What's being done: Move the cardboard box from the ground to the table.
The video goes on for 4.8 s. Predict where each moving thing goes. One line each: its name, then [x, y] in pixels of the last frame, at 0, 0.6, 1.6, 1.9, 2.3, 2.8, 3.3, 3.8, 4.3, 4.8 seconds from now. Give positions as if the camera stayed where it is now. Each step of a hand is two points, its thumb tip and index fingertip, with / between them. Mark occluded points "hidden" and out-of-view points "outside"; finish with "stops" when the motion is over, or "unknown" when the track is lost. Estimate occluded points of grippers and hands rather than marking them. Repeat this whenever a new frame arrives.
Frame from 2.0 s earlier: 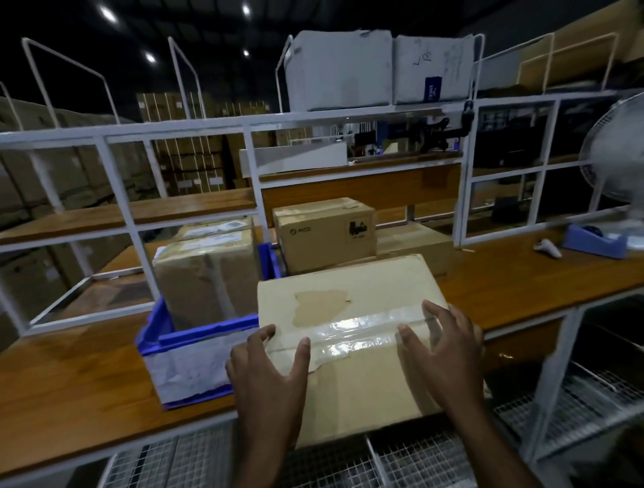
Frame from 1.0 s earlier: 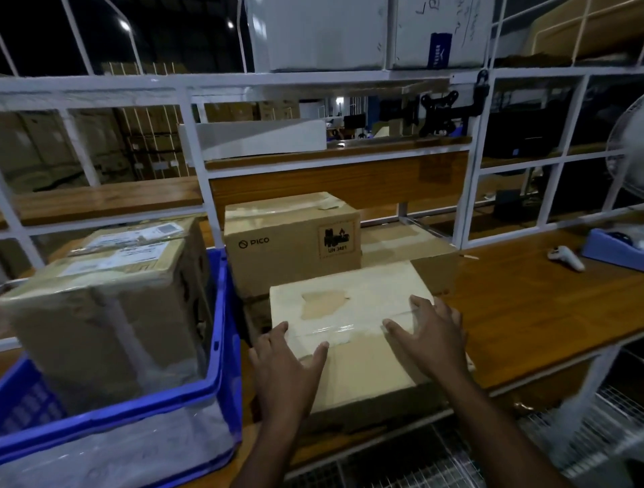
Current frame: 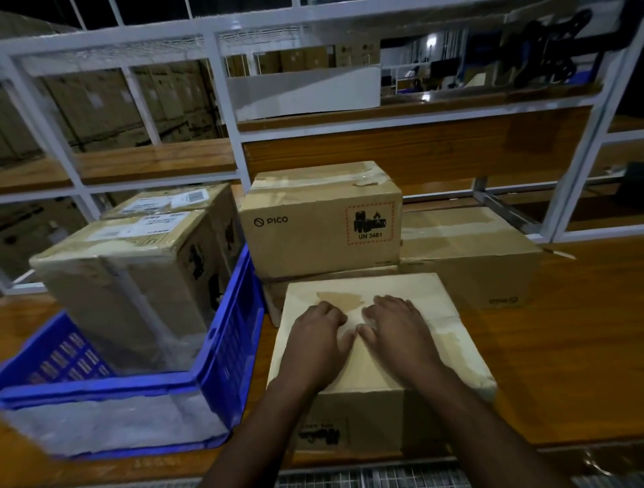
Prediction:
taped brown PICO cardboard box: [374, 360] [375, 360] [370, 349] [375, 345] [377, 346] [377, 340] stops
left hand: [354, 324]/[346, 308] [346, 318]/[313, 286] [309, 303]/[280, 292] [292, 293]/[261, 279] [329, 303]/[299, 274] [351, 295]/[341, 263] [348, 280]/[344, 258] [341, 289]/[312, 259] [344, 296]/[309, 260] [341, 288]/[280, 257]
right hand: [360, 318]/[361, 300] [379, 310]/[402, 281] [416, 298]/[464, 268] [463, 267]/[488, 264] [423, 291]/[421, 276] [365, 278]/[383, 283] [352, 276]/[346, 261] [388, 274]/[399, 251] [399, 275]/[410, 254] [401, 275]/[419, 261]

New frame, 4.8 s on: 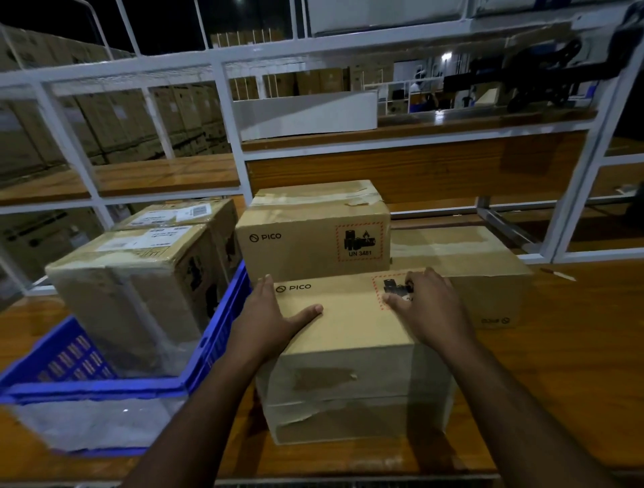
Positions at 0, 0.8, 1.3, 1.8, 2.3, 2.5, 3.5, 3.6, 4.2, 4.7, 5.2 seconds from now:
taped brown PICO cardboard box: [357, 352] [354, 365] [344, 390] [342, 383] [349, 379] [351, 379] [354, 377] [354, 375] [353, 372] [352, 378] [347, 359]
left hand: [322, 304]/[271, 271] [307, 332]/[262, 315] [272, 340]/[249, 334] [298, 371]/[266, 340] [321, 365]/[300, 328] [325, 357]/[314, 324] [327, 333]/[326, 304] [326, 332]/[325, 303] [321, 327]/[294, 298] [312, 330]/[267, 311] [283, 306]/[246, 308]
right hand: [383, 294]/[403, 280] [401, 304]/[440, 272] [415, 319]/[447, 316] [378, 359]/[420, 333] [347, 352]/[357, 325] [336, 345]/[330, 323] [330, 328]/[330, 301] [330, 326]/[330, 300] [355, 319]/[377, 291] [372, 323]/[406, 309] [398, 300]/[464, 279]

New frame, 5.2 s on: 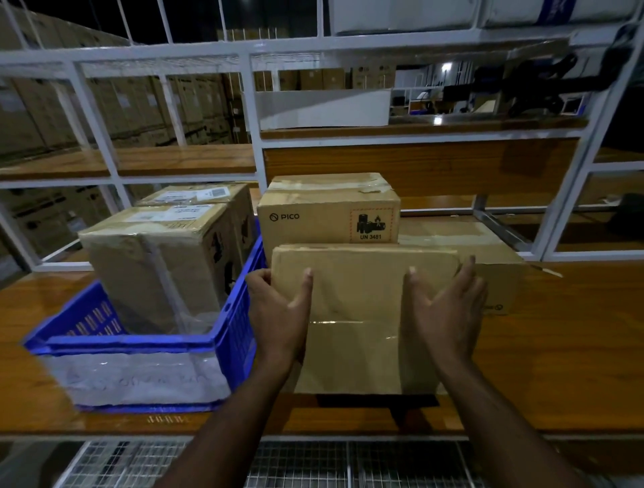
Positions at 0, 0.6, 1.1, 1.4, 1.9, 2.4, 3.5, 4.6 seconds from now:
taped brown PICO cardboard box: [364, 320] [361, 326] [362, 323] [361, 324] [363, 326] [359, 326] [379, 304] [361, 307]
left hand: [309, 270]/[274, 273] [324, 284]/[308, 268] [345, 279]/[345, 259] [342, 279]/[334, 258] [332, 279]/[318, 255] [312, 278]/[296, 261] [313, 297]/[319, 280] [307, 256]/[313, 249]
right hand: [411, 271]/[469, 254] [380, 285]/[385, 277] [346, 278]/[341, 263] [344, 274]/[354, 256] [368, 270]/[386, 255] [423, 281]/[427, 274] [315, 273]/[327, 240] [386, 252]/[390, 251]

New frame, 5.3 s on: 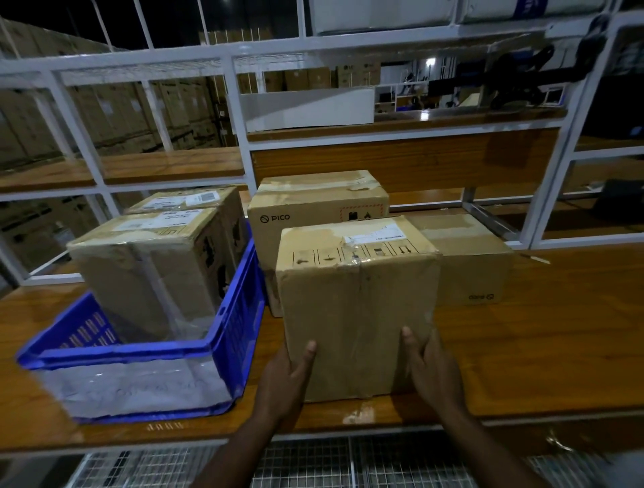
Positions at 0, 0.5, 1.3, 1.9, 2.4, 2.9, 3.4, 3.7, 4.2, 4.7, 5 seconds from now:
taped brown PICO cardboard box: [357, 307] [356, 287] [345, 305] [340, 306] [340, 305] [351, 305] [412, 286] [465, 290] [555, 249] [499, 214] [473, 213]
left hand: [314, 341]/[310, 333] [247, 309]/[269, 337] [263, 264]/[273, 264] [293, 259]/[303, 242] [297, 257]/[301, 239] [264, 292]/[279, 302] [329, 300]/[334, 317] [354, 282]/[367, 285] [472, 250]/[448, 240] [453, 238]/[436, 196] [419, 240]/[400, 193]
right hand: [407, 331]/[418, 322] [460, 254]/[436, 272] [429, 262]/[403, 279] [344, 245]/[342, 245] [318, 249]/[321, 244] [349, 246]/[342, 233] [483, 223]/[470, 252] [586, 200]/[532, 229] outside [560, 232]/[574, 200] [526, 231]/[546, 203]

